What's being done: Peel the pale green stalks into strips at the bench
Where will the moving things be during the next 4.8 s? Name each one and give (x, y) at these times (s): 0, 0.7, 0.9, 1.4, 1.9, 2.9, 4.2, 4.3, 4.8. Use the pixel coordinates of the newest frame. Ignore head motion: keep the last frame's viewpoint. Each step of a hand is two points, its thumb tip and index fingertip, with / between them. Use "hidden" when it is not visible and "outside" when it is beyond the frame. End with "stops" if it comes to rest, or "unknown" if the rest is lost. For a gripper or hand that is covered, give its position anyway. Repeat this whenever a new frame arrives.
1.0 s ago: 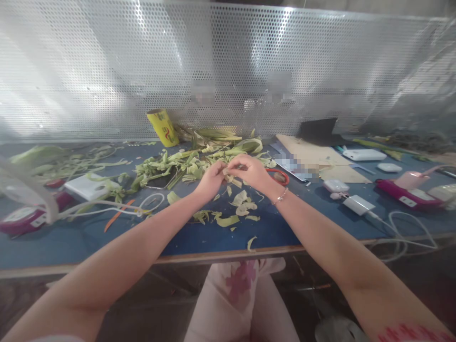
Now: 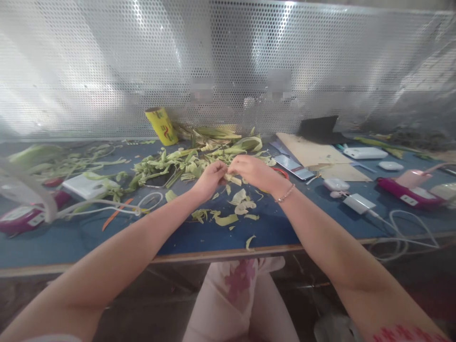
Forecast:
pale green husk strip: (229, 178) (228, 177) (227, 175) (226, 174) (226, 174) (226, 174) (220, 171) (221, 168) (219, 174)
left hand: (231, 167)/(225, 173) (227, 167)/(224, 172) (226, 167)/(223, 172) (225, 168)/(222, 173) (224, 168)/(223, 170) (226, 168)/(223, 171) (218, 161)/(218, 166) stops
right hand: (234, 170)/(227, 177) (229, 172)/(225, 171) (229, 178)/(222, 172) (230, 175)/(222, 172) (232, 174)/(225, 169) (228, 177)/(222, 172) (222, 174)/(219, 165) (221, 174)/(219, 164) (221, 174)/(213, 174)

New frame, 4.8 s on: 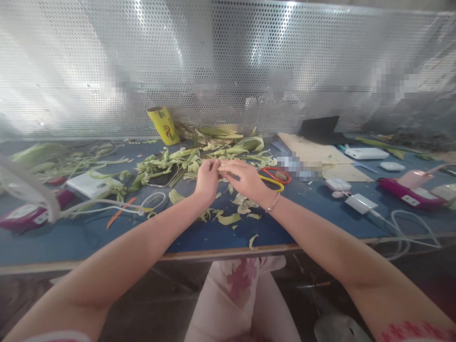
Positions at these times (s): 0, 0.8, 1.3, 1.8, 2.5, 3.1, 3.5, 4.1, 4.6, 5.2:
pale green husk strip: (222, 174) (223, 167) (225, 171) (225, 171) (225, 171) (226, 173) (227, 173) (228, 168) (228, 166) (230, 164)
right hand: (224, 174)/(216, 173) (233, 165)/(232, 161) (232, 168)/(235, 176) (229, 174)/(235, 178) (227, 176)/(229, 171) (227, 174)/(233, 172) (226, 181)/(233, 173) (230, 172)/(239, 169) (227, 176)/(233, 166) (224, 175)/(235, 165)

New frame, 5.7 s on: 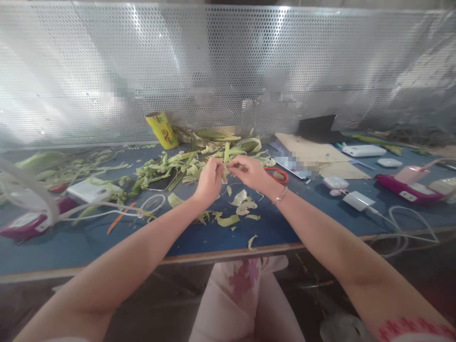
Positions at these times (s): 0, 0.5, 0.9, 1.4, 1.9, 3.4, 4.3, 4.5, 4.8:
pale green husk strip: (226, 168) (225, 172) (225, 171) (225, 171) (225, 171) (229, 168) (230, 162) (230, 161) (234, 162)
left hand: (219, 168)/(220, 171) (220, 167)/(220, 171) (220, 167)/(219, 170) (219, 164)/(217, 168) (218, 164)/(217, 167) (221, 167)/(222, 170) (219, 162)/(218, 166) (219, 160)/(216, 165) (226, 166)/(228, 164)
right hand: (230, 169)/(229, 171) (229, 173)/(229, 174) (229, 171)/(229, 174) (228, 163)/(230, 166) (229, 162)/(231, 167) (233, 159)/(235, 163) (238, 154)/(238, 157) (234, 156)/(238, 160) (240, 150)/(242, 157)

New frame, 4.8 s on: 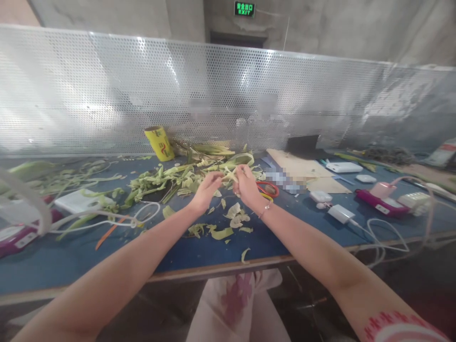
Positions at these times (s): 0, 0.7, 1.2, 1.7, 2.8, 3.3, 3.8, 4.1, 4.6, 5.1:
pale green husk strip: (229, 176) (224, 181) (224, 181) (222, 180) (219, 188) (216, 189) (212, 189) (219, 177) (214, 176) (213, 174)
left hand: (222, 180)/(223, 178) (229, 183)/(226, 188) (224, 179)/(220, 190) (219, 173)/(219, 183) (221, 177)/(217, 187) (221, 177)/(217, 187) (220, 179)/(218, 187) (219, 183)/(219, 179) (218, 175)/(222, 179) (215, 174)/(218, 178)
right hand: (235, 165)/(237, 172) (226, 180)/(230, 184) (226, 183)/(229, 189) (224, 186)/(222, 186) (224, 185)/(227, 189) (226, 191)/(221, 190) (220, 190)/(224, 193) (224, 179)/(227, 182) (221, 184)/(220, 185) (218, 188)/(218, 185)

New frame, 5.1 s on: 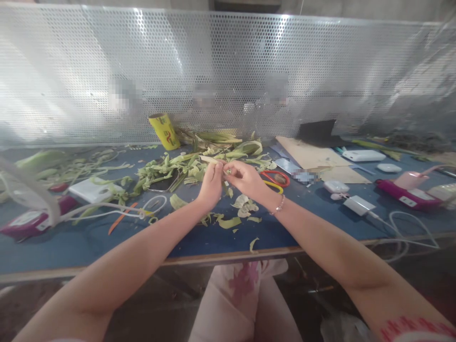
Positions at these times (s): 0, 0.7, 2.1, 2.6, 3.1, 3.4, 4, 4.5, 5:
pale green husk strip: (218, 162) (221, 171) (222, 169) (222, 164) (229, 159) (228, 160) (228, 164) stops
left hand: (220, 162)/(224, 167) (220, 162)/(225, 169) (224, 177)/(226, 167) (228, 173)/(228, 166) (231, 165)/(233, 172) (230, 167)/(233, 171) (230, 165)/(232, 167) (220, 159)/(224, 162) (221, 162)/(226, 170)
right hand: (224, 177)/(224, 174) (226, 175)/(230, 175) (233, 168)/(238, 171) (233, 172)/(236, 177) (237, 167)/(240, 172) (238, 165)/(239, 170) (236, 166)/(236, 169) (234, 172)/(233, 177) (232, 173)/(232, 176)

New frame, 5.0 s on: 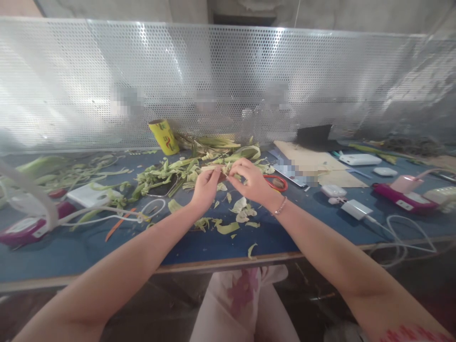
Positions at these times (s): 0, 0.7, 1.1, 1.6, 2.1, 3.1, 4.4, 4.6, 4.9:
left hand: (220, 167)/(225, 175) (220, 166)/(222, 175) (229, 171)/(227, 176) (233, 177)/(229, 177) (230, 175)/(226, 173) (224, 169)/(222, 170) (226, 182)/(225, 179) (227, 180)/(225, 175) (227, 177)/(225, 174)
right hand: (230, 178)/(231, 181) (232, 177)/(233, 180) (233, 178)/(233, 178) (234, 176)/(234, 174) (234, 176)/(234, 176) (235, 171)/(235, 176) (230, 177)/(231, 173) (232, 173)/(233, 172) (235, 167)/(235, 171)

